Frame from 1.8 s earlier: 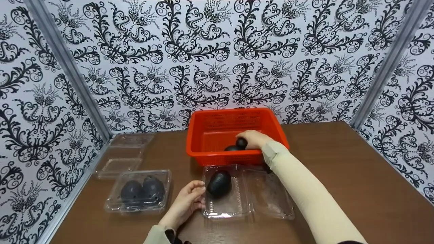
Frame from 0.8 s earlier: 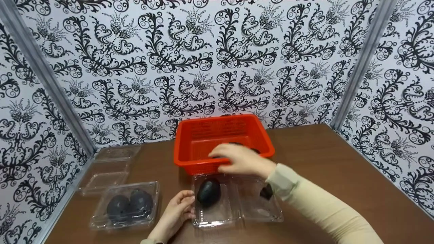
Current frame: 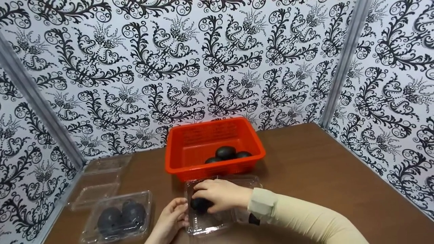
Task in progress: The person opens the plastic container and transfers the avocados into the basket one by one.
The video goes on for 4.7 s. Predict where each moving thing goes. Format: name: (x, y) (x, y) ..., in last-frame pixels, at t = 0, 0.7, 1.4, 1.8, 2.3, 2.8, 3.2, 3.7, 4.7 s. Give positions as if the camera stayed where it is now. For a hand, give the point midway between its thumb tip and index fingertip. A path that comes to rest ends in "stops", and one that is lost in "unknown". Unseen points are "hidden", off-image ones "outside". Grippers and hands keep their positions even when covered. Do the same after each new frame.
dark avocado: (201, 202) (201, 203) (206, 205) (206, 206) (208, 206) (210, 206) (211, 203) (214, 200) (214, 200)
right hand: (202, 206) (200, 207) (205, 209) (205, 211) (206, 210) (209, 210) (210, 206) stops

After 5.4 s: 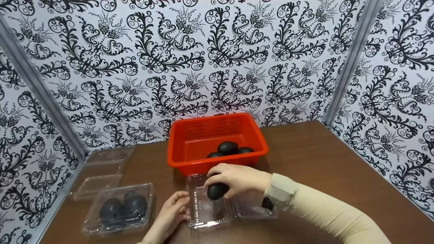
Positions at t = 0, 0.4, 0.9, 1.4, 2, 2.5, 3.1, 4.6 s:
dark avocado: (218, 190) (216, 186) (215, 184) (215, 180) (214, 173) (210, 166) (202, 159) (196, 148)
right hand: (216, 193) (215, 188) (214, 187) (213, 184) (212, 176) (208, 169) (200, 162) (194, 151)

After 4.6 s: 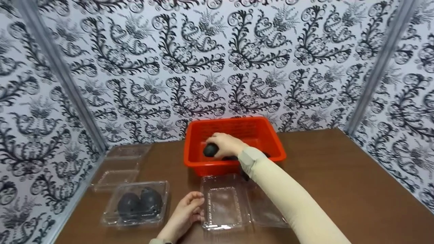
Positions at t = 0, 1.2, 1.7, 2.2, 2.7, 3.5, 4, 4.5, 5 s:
dark avocado: (212, 149) (210, 155) (213, 156) (213, 157) (217, 157) stops
right hand: (209, 153) (209, 159) (213, 162) (214, 162) (212, 160) (232, 158) (275, 163) (296, 179) (292, 191)

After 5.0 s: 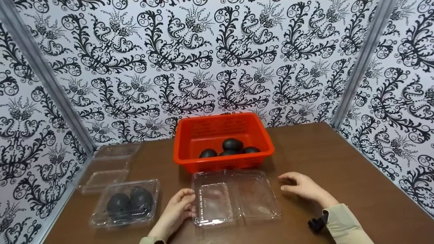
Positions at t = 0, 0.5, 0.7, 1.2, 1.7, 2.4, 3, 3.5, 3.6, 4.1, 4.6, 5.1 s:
clear plastic clamshell container: (235, 197) (234, 197) (233, 197) (235, 199) (235, 200) (236, 200) (237, 199) (242, 198) (243, 197) (253, 200) (269, 200) (290, 195)
left hand: (196, 198) (195, 200) (194, 202) (193, 203) (194, 204) (191, 198) (105, 190) (96, 202) (99, 202) (104, 204) stops
right hand: (282, 184) (279, 190) (280, 190) (277, 186) (264, 188) (236, 195) (238, 199) (244, 196) (247, 195) (259, 195) (276, 196) (296, 191)

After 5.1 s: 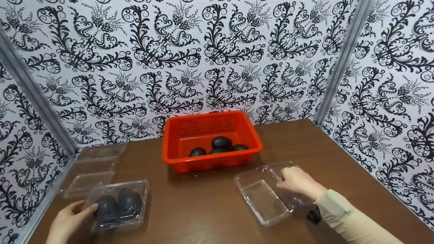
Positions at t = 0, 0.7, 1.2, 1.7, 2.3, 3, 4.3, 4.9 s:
clear plastic clamshell container: (278, 189) (300, 175) (307, 155) (311, 150) stops
right hand: (284, 186) (304, 171) (311, 155) (313, 150) (288, 133) (202, 182) (147, 203) (145, 200)

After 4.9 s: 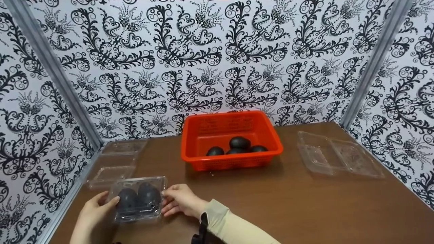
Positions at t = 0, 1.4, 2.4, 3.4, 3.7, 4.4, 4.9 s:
clear clamshell container with two avocados: (137, 199) (157, 203) (191, 205) (235, 206) (241, 204) stops
left hand: (114, 196) (129, 203) (164, 200) (208, 197) (213, 195) stops
right hand: (163, 196) (186, 199) (220, 201) (264, 203) (270, 201) (276, 185) (239, 216)

